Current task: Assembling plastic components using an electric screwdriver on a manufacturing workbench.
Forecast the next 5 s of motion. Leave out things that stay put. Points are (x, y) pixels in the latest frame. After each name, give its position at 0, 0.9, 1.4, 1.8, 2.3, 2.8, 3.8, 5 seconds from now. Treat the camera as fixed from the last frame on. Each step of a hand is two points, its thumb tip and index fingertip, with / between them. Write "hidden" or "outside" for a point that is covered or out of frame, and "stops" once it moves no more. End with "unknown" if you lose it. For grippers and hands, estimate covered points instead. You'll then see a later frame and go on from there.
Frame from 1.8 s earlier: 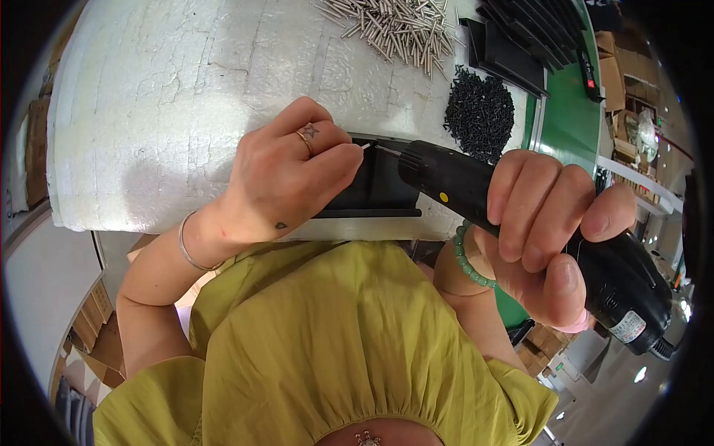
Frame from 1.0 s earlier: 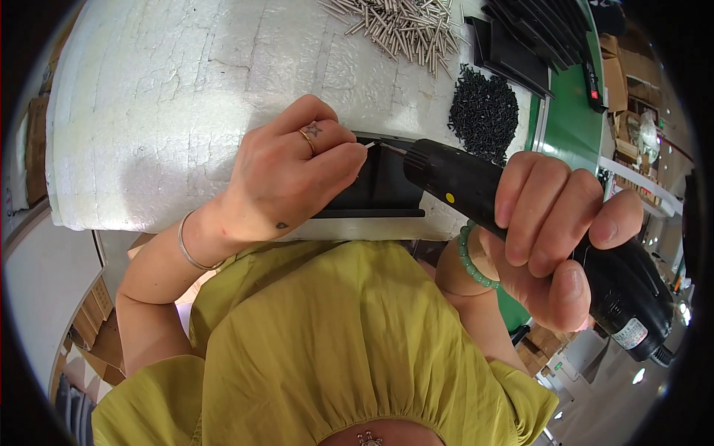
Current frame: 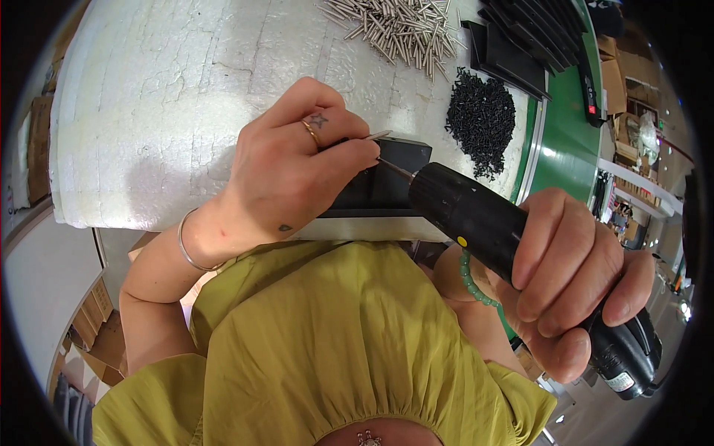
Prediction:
black electric screwdriver: (530, 256) (522, 268) (530, 248) (525, 232) (519, 230) (507, 228) (579, 240) (596, 242)
black plastic panel: (366, 184) (362, 187) (361, 184) (361, 185) (361, 186) (365, 188) (369, 143) (357, 183)
small metal spring: (378, 136) (369, 142) (365, 145) (365, 144) (365, 145) (368, 152) hidden hidden
left hand: (351, 161)/(371, 145) (361, 165)/(381, 152) (333, 160)/(354, 148) (338, 156)/(354, 151) (339, 158)/(351, 156) (347, 177)/(353, 172) (359, 135)/(376, 90) (488, 145)/(501, 138)
right hand: (549, 362)/(608, 317) (532, 366)/(587, 337) (545, 318)/(593, 277) (534, 300)/(584, 256) (515, 291)/(577, 242) (475, 283)/(537, 236) (583, 227)/(599, 213) (618, 268)/(637, 249)

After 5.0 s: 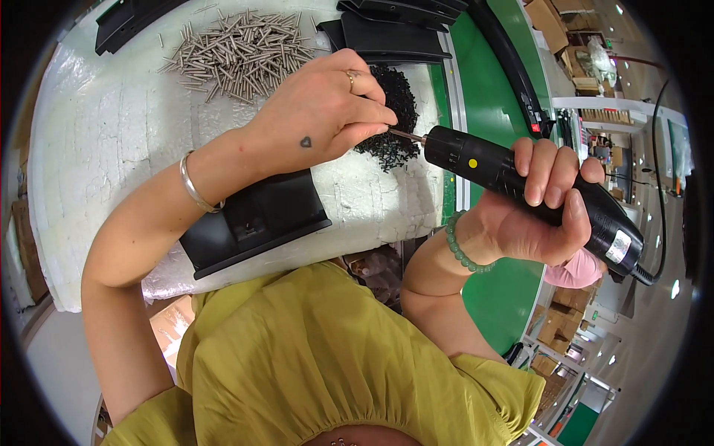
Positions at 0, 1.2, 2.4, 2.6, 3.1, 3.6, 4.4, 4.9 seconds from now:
black electric screwdriver: (530, 187) (483, 188) (286, 238) (276, 236) (231, 245) (192, 251) (411, 181) (470, 146)
small metal spring: hidden hidden (218, 199) (219, 199) (220, 202) (227, 202) (226, 206) (227, 210)
left hand: (373, 134)/(384, 121) (327, 131)/(329, 117) (212, 214)/(212, 205) unknown
right hand: (576, 206)/(594, 171) (538, 219)/(559, 171) (325, 309)/(326, 247) (312, 308)/(308, 237) (262, 294)/(215, 217) (209, 308)/(179, 247) (527, 206)/(504, 77) (463, 119)/(476, 90)

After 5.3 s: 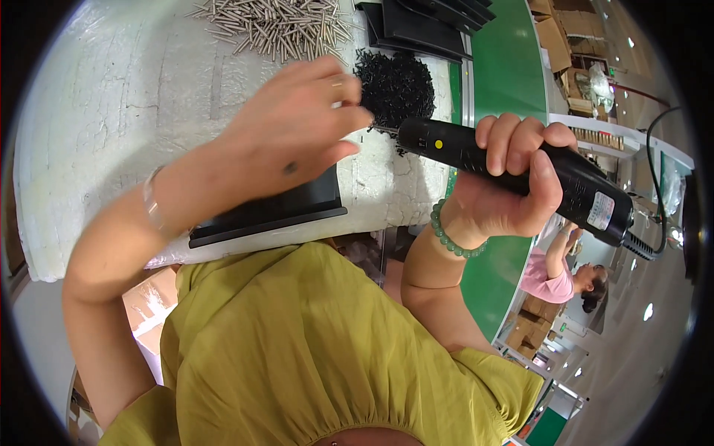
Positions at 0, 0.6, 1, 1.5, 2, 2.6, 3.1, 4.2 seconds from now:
black electric screwdriver: (519, 167) (536, 178) (523, 197) (500, 204) (510, 178) (487, 190) (408, 211) (321, 187)
left hand: (338, 153)/(356, 118) (378, 84)/(379, 89) (333, 83)/(352, 101) (308, 89)/(321, 112) (255, 69)/(263, 52) (224, 84)/(222, 79) (244, 179)/(246, 171) (253, 180)/(247, 183)
right hand: (542, 163)/(558, 123) (586, 210)/(610, 173) (600, 280)/(626, 241) (587, 298)/(620, 253) (577, 236)/(606, 194) (558, 251)/(588, 199) (453, 293)/(496, 231) (321, 247)/(369, 163)

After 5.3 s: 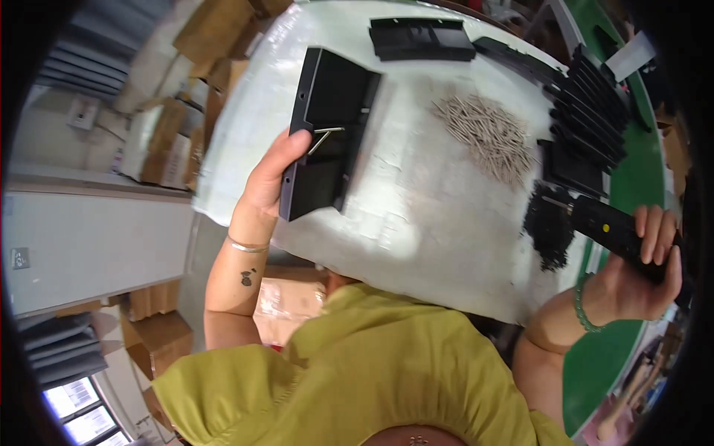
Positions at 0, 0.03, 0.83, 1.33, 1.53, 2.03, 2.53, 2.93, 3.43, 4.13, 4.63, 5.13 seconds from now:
black electric screwdriver: (627, 236) (626, 238) (649, 236) (624, 229) (619, 258) (609, 274) (606, 305) (599, 310) (580, 316) (590, 302) (564, 284) (543, 270)
black plastic panel: (328, 132) (314, 126) (275, 134) (258, 138) stops
black plastic panel: (422, 40) (422, 40) (443, 35) (445, 226) (416, 237) (454, 257) (468, 271) (468, 271) (468, 271) (468, 271) (447, 255) (446, 258)
left hand: (334, 155)/(353, 122) (320, 145)/(322, 108) (421, 48)/outside (410, 257)/(389, 182) (374, 269)/(368, 218) (419, 281)/(453, 236) (502, 251)/(511, 247) (503, 255)/(507, 249) (491, 248)/(502, 244) (467, 146)/(476, 138) (432, 231)/(440, 225) (430, 240)/(439, 234)
right hand: (671, 259)/(677, 228) (670, 258)/(674, 230) (672, 250)/(678, 215) (664, 240)/(666, 208) (618, 250)/(622, 219) (606, 259)/(616, 239) (631, 339)/(650, 303) (626, 351)/(650, 317) (589, 367)/(619, 349) (603, 335)/(625, 307) (578, 330)/(607, 291) (551, 307)/(576, 261)

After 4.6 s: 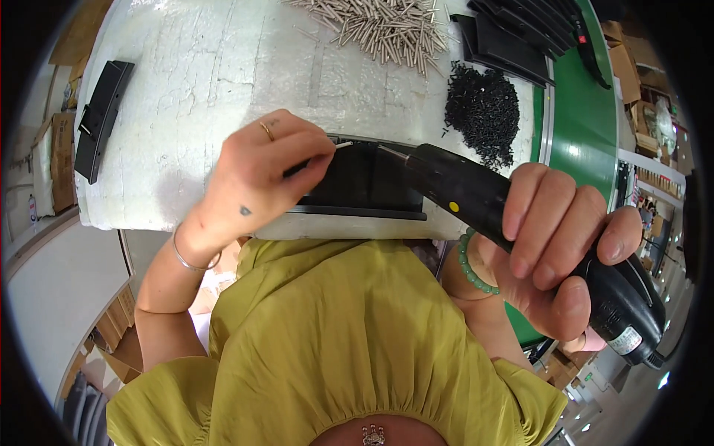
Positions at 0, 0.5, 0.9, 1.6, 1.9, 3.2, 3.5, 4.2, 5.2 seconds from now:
black electric screwdriver: (535, 229) (494, 209) (475, 200) (478, 203) (583, 179) (584, 224) (577, 233) (564, 211) (518, 225)
black plastic panel: (351, 178) (352, 182) (353, 184) (361, 184) (363, 181) (361, 195) (361, 195) (361, 195) (364, 189)
left hand: (318, 153)/(325, 144) (319, 165)/(326, 156) (324, 170)/(331, 164) (343, 184)/(336, 183) (348, 188)/(342, 180) (435, 147)/(433, 132) (435, 156)/(433, 138) (414, 113)/(416, 96) (339, 168)/(348, 159)
right hand: (561, 309)/(614, 252) (516, 277)/(567, 202) (493, 253)/(538, 157) (414, 213)/(469, 123) (602, 175)/(626, 136) (621, 274)/(653, 234) (614, 297)/(644, 256) (596, 258)/(626, 217) (538, 281)/(584, 227)

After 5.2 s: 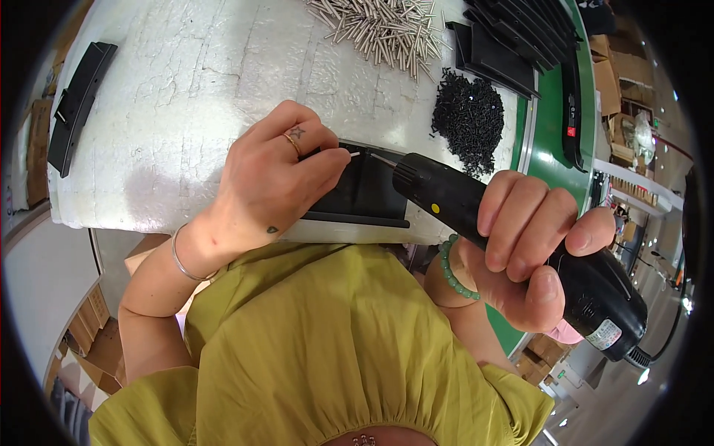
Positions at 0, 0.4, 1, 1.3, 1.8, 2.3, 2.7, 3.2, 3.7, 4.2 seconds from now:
black electric screwdriver: (522, 234) (520, 226) (506, 222) (507, 220) (572, 198) (574, 210) (577, 247) (568, 262) (559, 264) (568, 253)
black plastic panel: (348, 190) (350, 190) (357, 193) (362, 193) (350, 185) (342, 165) (364, 192) stops
left hand: (327, 168)/(338, 159) (331, 162)/(338, 157) (336, 172)/(333, 171) (342, 178)/(333, 177) (335, 218)/(365, 167) (332, 154)/(349, 121) (403, 152)/(416, 141) (408, 161)/(416, 146) (399, 166)/(406, 152) (328, 28)/(345, 25)
right hand: (539, 286)/(583, 239) (531, 276)/(573, 230) (470, 277)/(532, 227) (468, 253)/(529, 193) (575, 187)/(601, 158) (592, 219)/(616, 181) (604, 311)/(643, 265) (596, 348)/(636, 311) (578, 344)/(617, 306) (584, 294)/(620, 262)

